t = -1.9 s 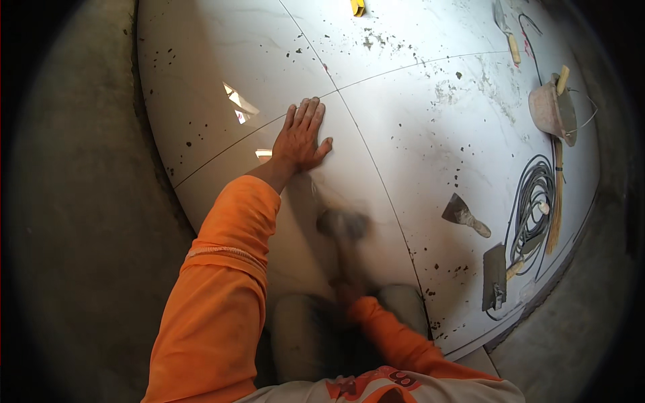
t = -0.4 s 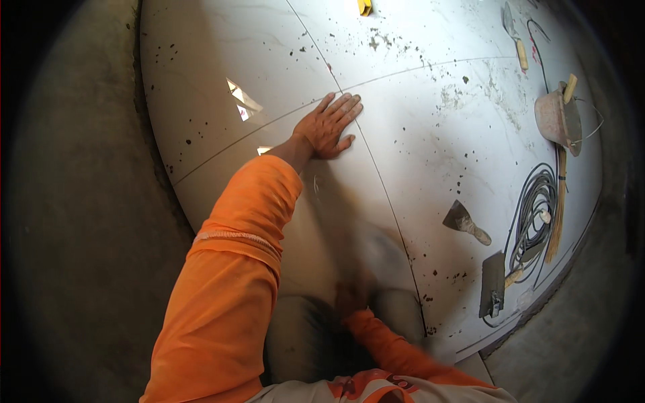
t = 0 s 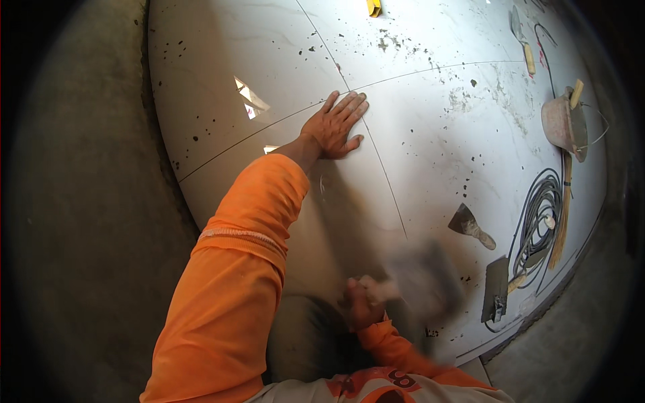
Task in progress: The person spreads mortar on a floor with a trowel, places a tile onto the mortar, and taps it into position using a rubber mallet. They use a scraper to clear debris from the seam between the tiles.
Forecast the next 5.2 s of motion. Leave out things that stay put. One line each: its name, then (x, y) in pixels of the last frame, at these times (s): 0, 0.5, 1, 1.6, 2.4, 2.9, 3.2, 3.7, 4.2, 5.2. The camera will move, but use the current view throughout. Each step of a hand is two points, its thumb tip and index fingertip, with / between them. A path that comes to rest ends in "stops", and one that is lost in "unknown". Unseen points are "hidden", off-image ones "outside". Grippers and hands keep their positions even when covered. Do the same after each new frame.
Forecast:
rubber mallet with wooden handle: (413, 284) (363, 220) (357, 268) (340, 337) (352, 226) (359, 247) (337, 229) (330, 248) stops
left hand: (359, 136)/(366, 103) (302, 162)/(277, 140) unknown
right hand: (337, 285)/(334, 297) (339, 264)/(347, 274) (374, 260)/(390, 254) (349, 256)/(360, 250) (382, 242)/(392, 237) (370, 247)/(379, 244) (373, 238)/(386, 234) (336, 112)/(346, 86) (351, 107)/(357, 84) (359, 205)/(364, 179)

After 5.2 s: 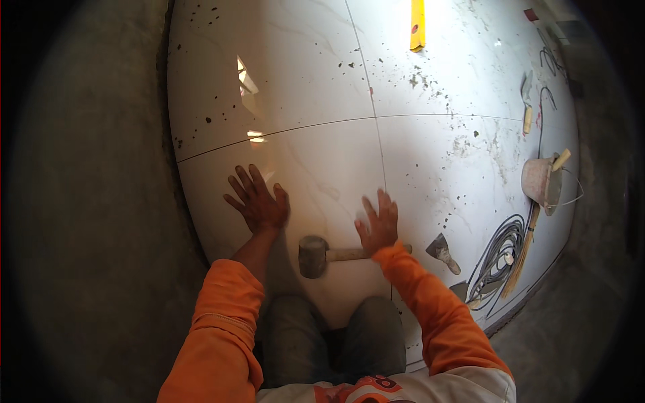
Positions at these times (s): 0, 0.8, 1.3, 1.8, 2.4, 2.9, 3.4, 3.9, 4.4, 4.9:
rubber mallet with wooden handle: (326, 256) (326, 256) (326, 256) (329, 255) (372, 239) (276, 289) (373, 208) (410, 162) (444, 181) (364, 280)

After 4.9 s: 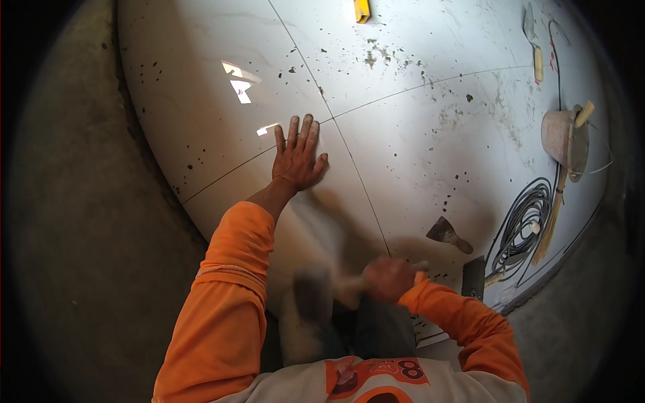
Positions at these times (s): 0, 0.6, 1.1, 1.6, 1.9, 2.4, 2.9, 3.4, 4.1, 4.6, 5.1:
rubber mallet with wooden handle: (326, 292) (353, 208) (462, 142) (465, 116) stops
metal scraper with wooden handle: (448, 235) (448, 235) (448, 235) (457, 235) (460, 223) (219, 180) (282, 147) (325, 128) (318, 130) (333, 124) (325, 126)
left hand: (322, 156)/(313, 123) (324, 149)/(316, 120) (329, 140)/(315, 112) (294, 154)/(268, 138) (233, 193)/(206, 194) stops
right hand: (365, 275)/(373, 262) (372, 232)/(380, 223) (457, 165)/(466, 173) (449, 237)/(468, 228) (457, 234)/(465, 225) (232, 178)/(233, 173) (308, 140)/(304, 136) (349, 125)/(341, 122) (342, 130)/(343, 128) (364, 128)/(355, 118) (349, 127)/(348, 126)

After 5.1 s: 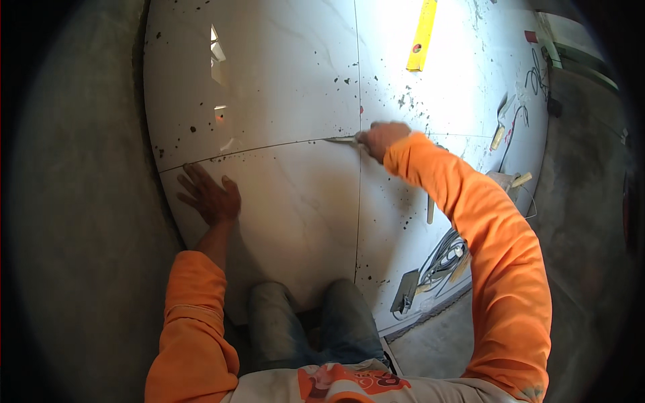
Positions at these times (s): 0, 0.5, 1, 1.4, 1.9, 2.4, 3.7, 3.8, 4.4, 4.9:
rubber mallet with wooden handle: (431, 201) (431, 201) (431, 201) (431, 201) (431, 201) (431, 201) (381, 237) (342, 206) (360, 230) (388, 247)
metal scraper with wooden handle: (350, 141) (352, 141) (355, 143) (354, 143) (426, 177) (405, 246) stops
right hand: (374, 150)/(367, 147) (371, 158)/(365, 143) (377, 168)/(371, 150) (372, 167)/(367, 148) (437, 197)/(433, 178) (390, 258)/(406, 251) (342, 247)/(327, 252) (328, 240)/(320, 251) (327, 251)/(317, 258) (342, 257)/(327, 265)

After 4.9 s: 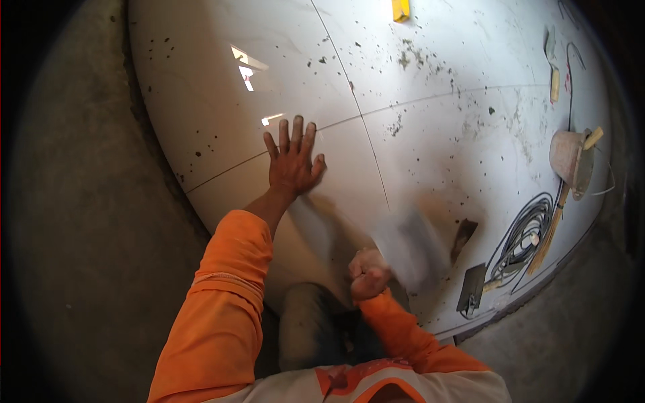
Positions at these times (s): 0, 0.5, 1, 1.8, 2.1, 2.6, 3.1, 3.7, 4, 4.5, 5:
rubber mallet with wooden handle: (405, 252) (423, 257) (406, 253) (343, 230) (344, 231) (339, 236) (367, 240) (346, 216) (335, 230) (321, 247) (315, 240)
right hand: (363, 259)/(352, 267) (376, 253)/(360, 255) (376, 260)/(357, 255) (342, 259)/(343, 268) (343, 261)/(342, 275) (336, 268)/(339, 277) (341, 273)/(337, 278) (342, 270)/(347, 271) (331, 266)/(337, 263) (320, 283)/(323, 287) (311, 274)/(314, 282)

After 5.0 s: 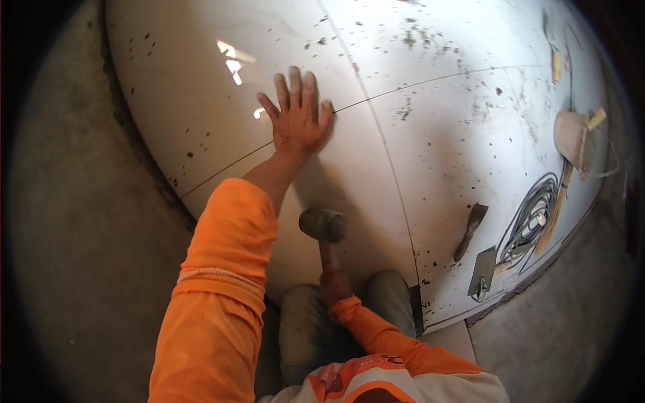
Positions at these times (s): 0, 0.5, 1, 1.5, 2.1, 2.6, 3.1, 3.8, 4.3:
rubber mallet with wooden handle: (324, 236) (444, 299) (355, 307) (345, 273) (364, 228) (348, 198) (337, 183) (376, 181) (363, 217)
left hand: (323, 104)/(300, 74) (345, 128)/(360, 99) (364, 143)/(382, 114) (382, 168)/(395, 140) (368, 129)/(357, 94) (256, 171)/(230, 151) (263, 169)/(234, 148) (225, 170)/(194, 159) (274, 168)/(247, 147)
right hand: (323, 271)/(326, 279) (374, 278)/(363, 276) (335, 303)/(342, 288) (328, 288)/(331, 272) (349, 267)/(351, 272) (377, 227)/(387, 228) (380, 210)/(386, 205) (394, 216)/(402, 213) (388, 233)/(402, 230)

